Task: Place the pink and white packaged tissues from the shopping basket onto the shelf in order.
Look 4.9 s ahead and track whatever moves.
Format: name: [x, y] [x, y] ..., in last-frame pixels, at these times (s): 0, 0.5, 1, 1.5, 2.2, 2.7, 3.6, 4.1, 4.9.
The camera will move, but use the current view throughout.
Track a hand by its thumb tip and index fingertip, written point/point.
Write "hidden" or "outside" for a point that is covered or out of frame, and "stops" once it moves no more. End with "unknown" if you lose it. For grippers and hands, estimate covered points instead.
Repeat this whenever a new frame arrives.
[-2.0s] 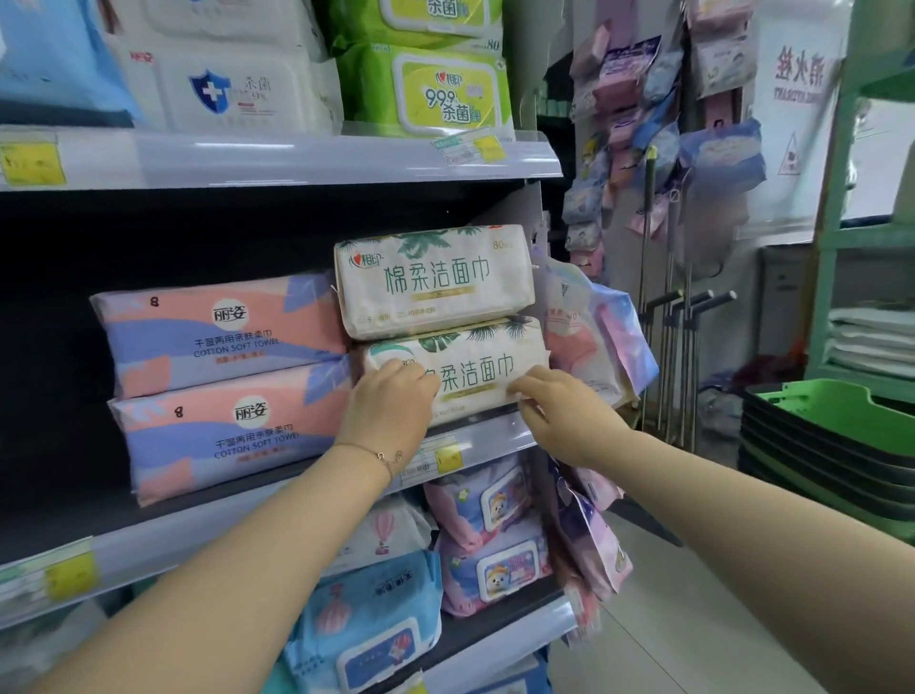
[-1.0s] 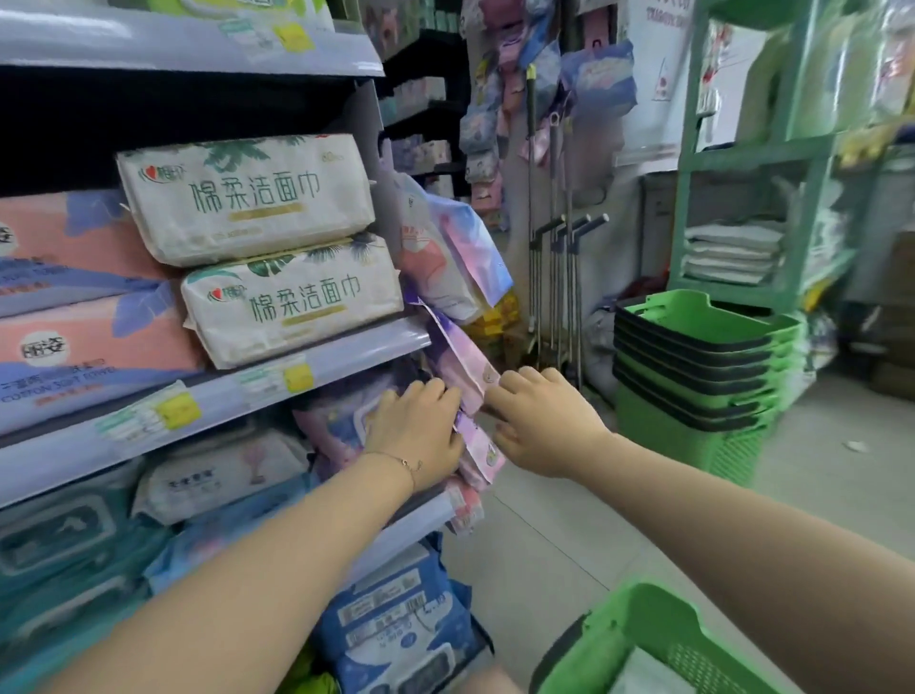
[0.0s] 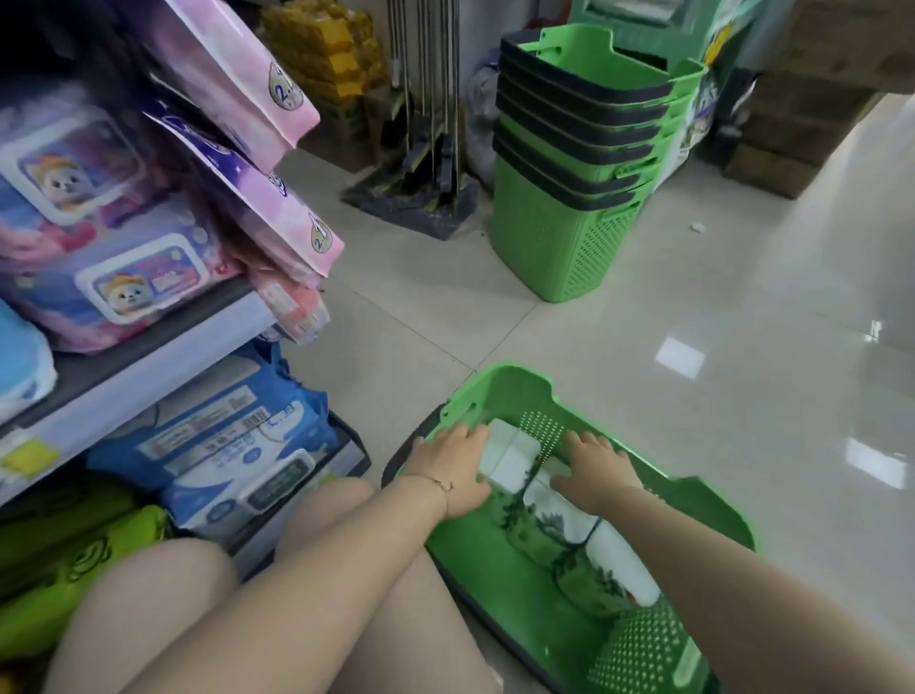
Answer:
white leaf-print tissue pack: [550, 518] [533, 512] [532, 517] [543, 497] [487, 401] [307, 240] outside outside outside
left hand: [487, 475]/[483, 438] [477, 470]/[478, 442] [482, 472]/[485, 438] [478, 471]/[477, 440] [439, 421]/[395, 349] [226, 339]/[114, 225] unknown
right hand: [553, 473]/[563, 436] [541, 516]/[563, 470] [533, 550]/[571, 479] [550, 498]/[584, 463] [452, 344]/[525, 345] [306, 116]/[341, 190] unknown

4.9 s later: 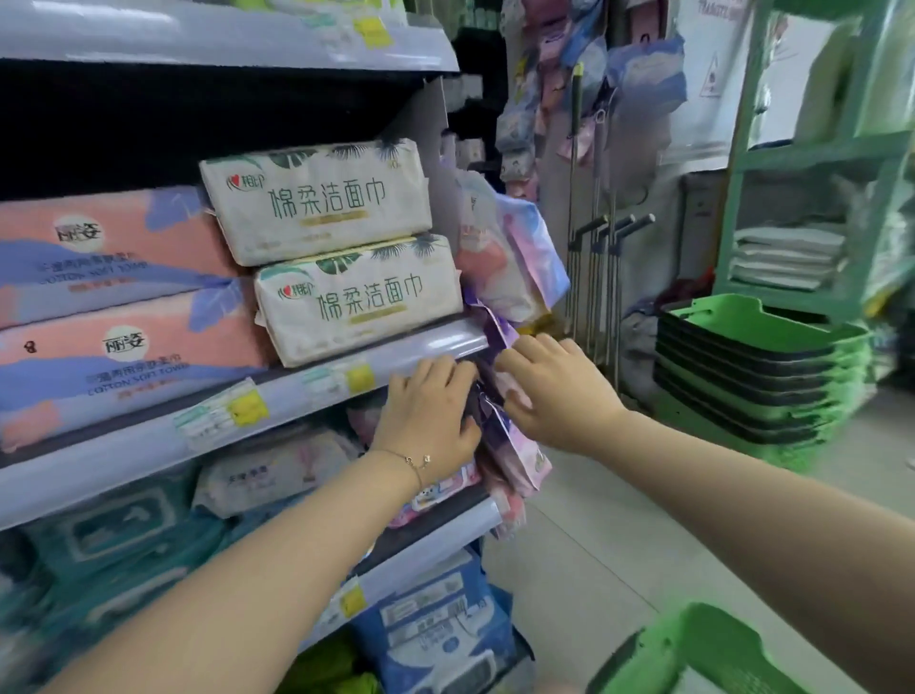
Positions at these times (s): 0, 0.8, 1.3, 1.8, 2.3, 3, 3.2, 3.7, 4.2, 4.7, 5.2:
white leaf-print tissue pack with red corner label: outside outside outside outside outside [745, 643] [667, 547] [518, 397] [378, 211] [334, 188] [345, 190]
left hand: [474, 416]/[471, 383] outside/[709, 683] outside outside outside outside/[649, 571] [655, 657]/[573, 517] [485, 444]/[382, 344] [315, 219]/[209, 159] [268, 207]/[266, 189] [293, 224]/[292, 189]
right hand: [517, 397]/[517, 382] outside outside outside outside [703, 552]/[742, 555] [652, 461]/[679, 475] [573, 296]/[563, 321] [447, 237]/[494, 194] [375, 182]/[454, 122] [391, 183]/[464, 126]

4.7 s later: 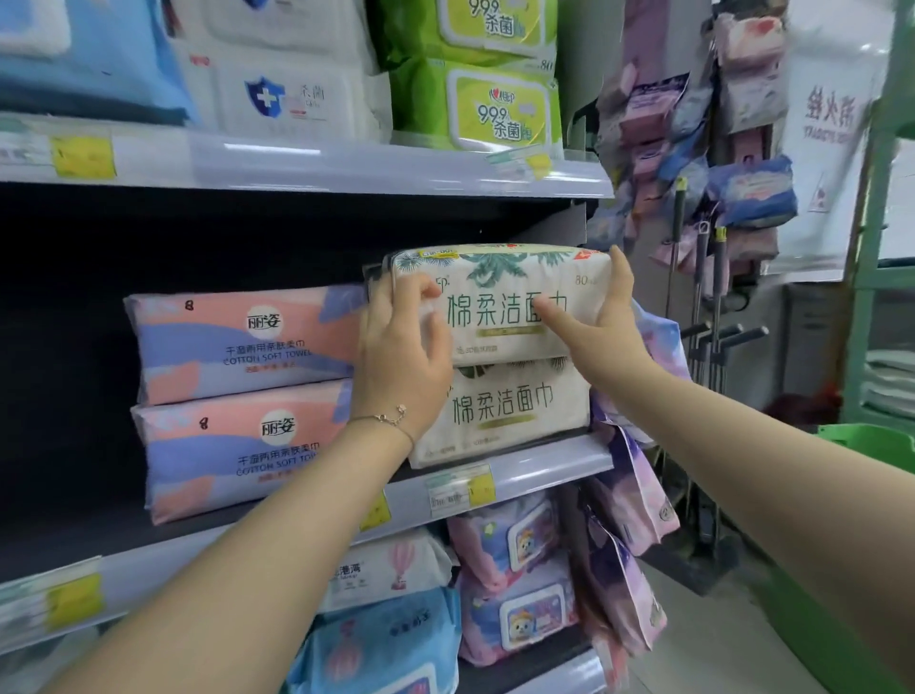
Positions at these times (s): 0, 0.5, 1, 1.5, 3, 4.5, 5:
left hand: [434, 316]/[435, 299] [449, 331]/[454, 299] [441, 347]/[448, 300] [492, 406]/[495, 357] outside outside outside
right hand: [533, 297]/[609, 244] [539, 296]/[614, 247] [531, 294]/[606, 246] [585, 359]/[595, 300] outside outside outside

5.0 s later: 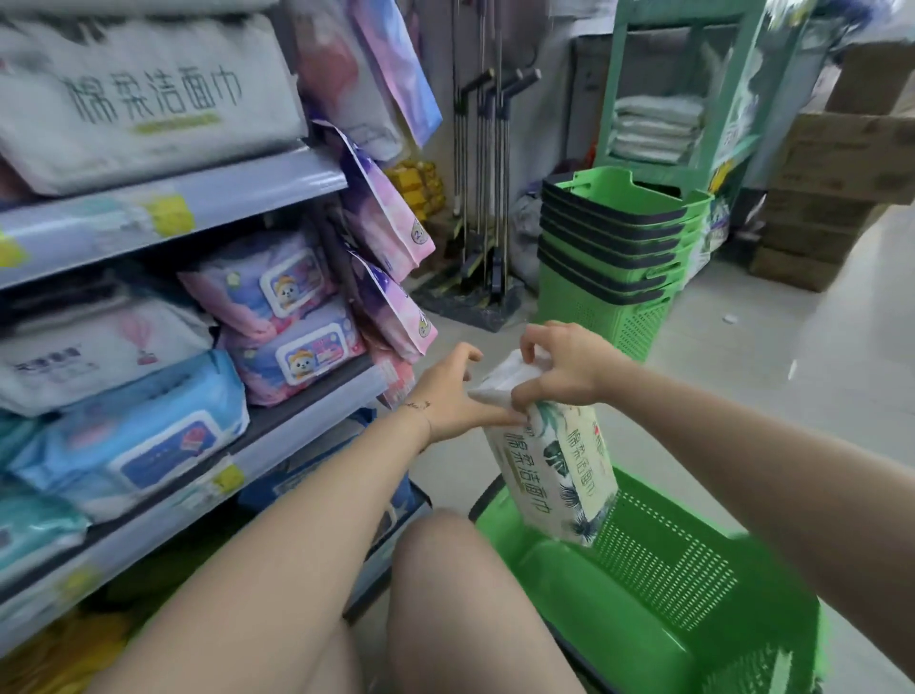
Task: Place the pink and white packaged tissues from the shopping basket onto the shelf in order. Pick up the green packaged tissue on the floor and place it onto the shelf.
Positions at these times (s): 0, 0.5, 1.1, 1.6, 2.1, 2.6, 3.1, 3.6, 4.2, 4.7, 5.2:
white leaf-print tissue pack: [550, 451] [421, 357] [179, 241] outside outside outside outside stops
left hand: [527, 419]/[484, 355] [400, 309]/[346, 257] outside unknown
right hand: [510, 402]/[525, 363] [311, 299]/[338, 254] [274, 374]/[164, 231] outside outside outside outside outside outside outside outside

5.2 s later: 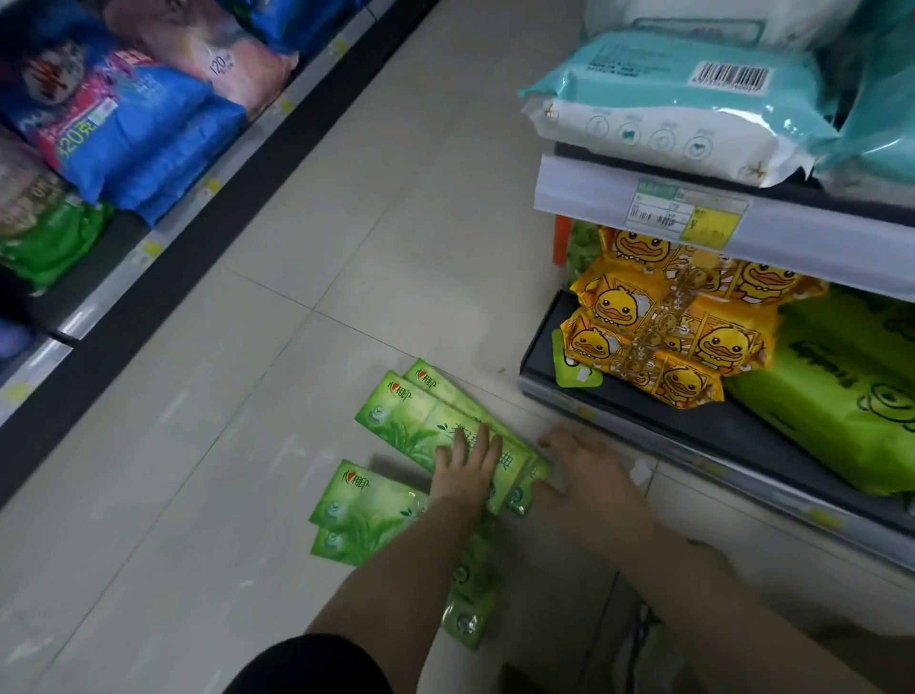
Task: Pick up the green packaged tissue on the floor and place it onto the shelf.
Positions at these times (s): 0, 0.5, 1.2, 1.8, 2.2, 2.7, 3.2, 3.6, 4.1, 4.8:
long green tissue pack: [437, 439] [455, 450] [551, 467] hidden hidden hidden hidden hidden hidden hidden
left hand: [474, 494]/[493, 428] [491, 500]/[520, 425] [516, 470]/[551, 292] outside unknown
right hand: [534, 474]/[536, 433] [538, 472]/[538, 411] [639, 518]/[602, 432] unknown

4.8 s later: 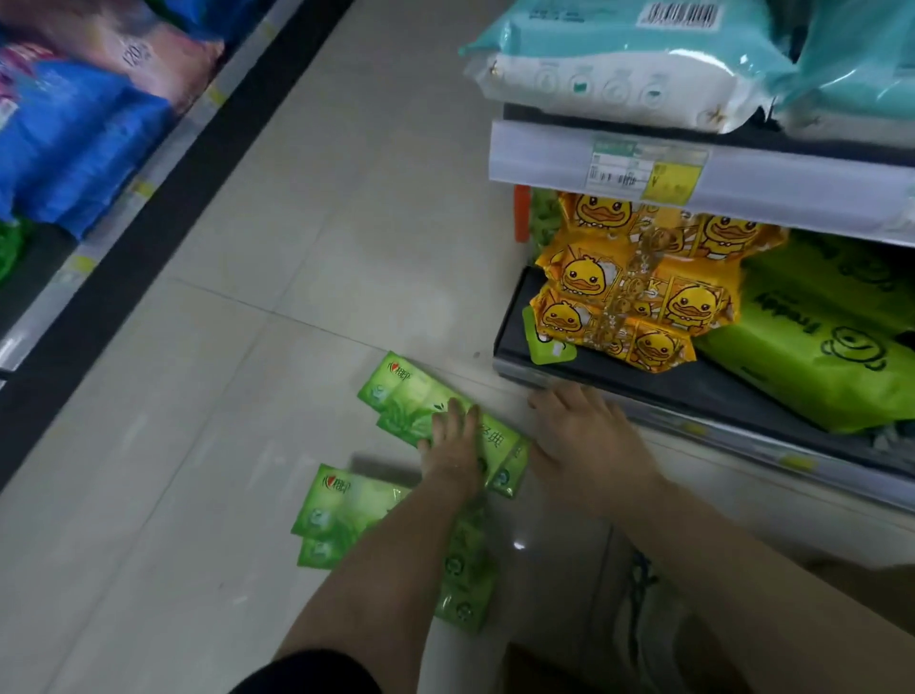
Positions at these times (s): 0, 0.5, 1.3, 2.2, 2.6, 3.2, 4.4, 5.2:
long green tissue pack: [436, 415] [440, 410] [461, 404] outside hidden hidden hidden hidden
left hand: [469, 475]/[466, 400] [469, 454]/[492, 405] [471, 432]/[492, 328] [345, 169]/outside unknown
right hand: [529, 440]/[528, 396] [522, 427]/[521, 393] [529, 436]/[472, 355] unknown

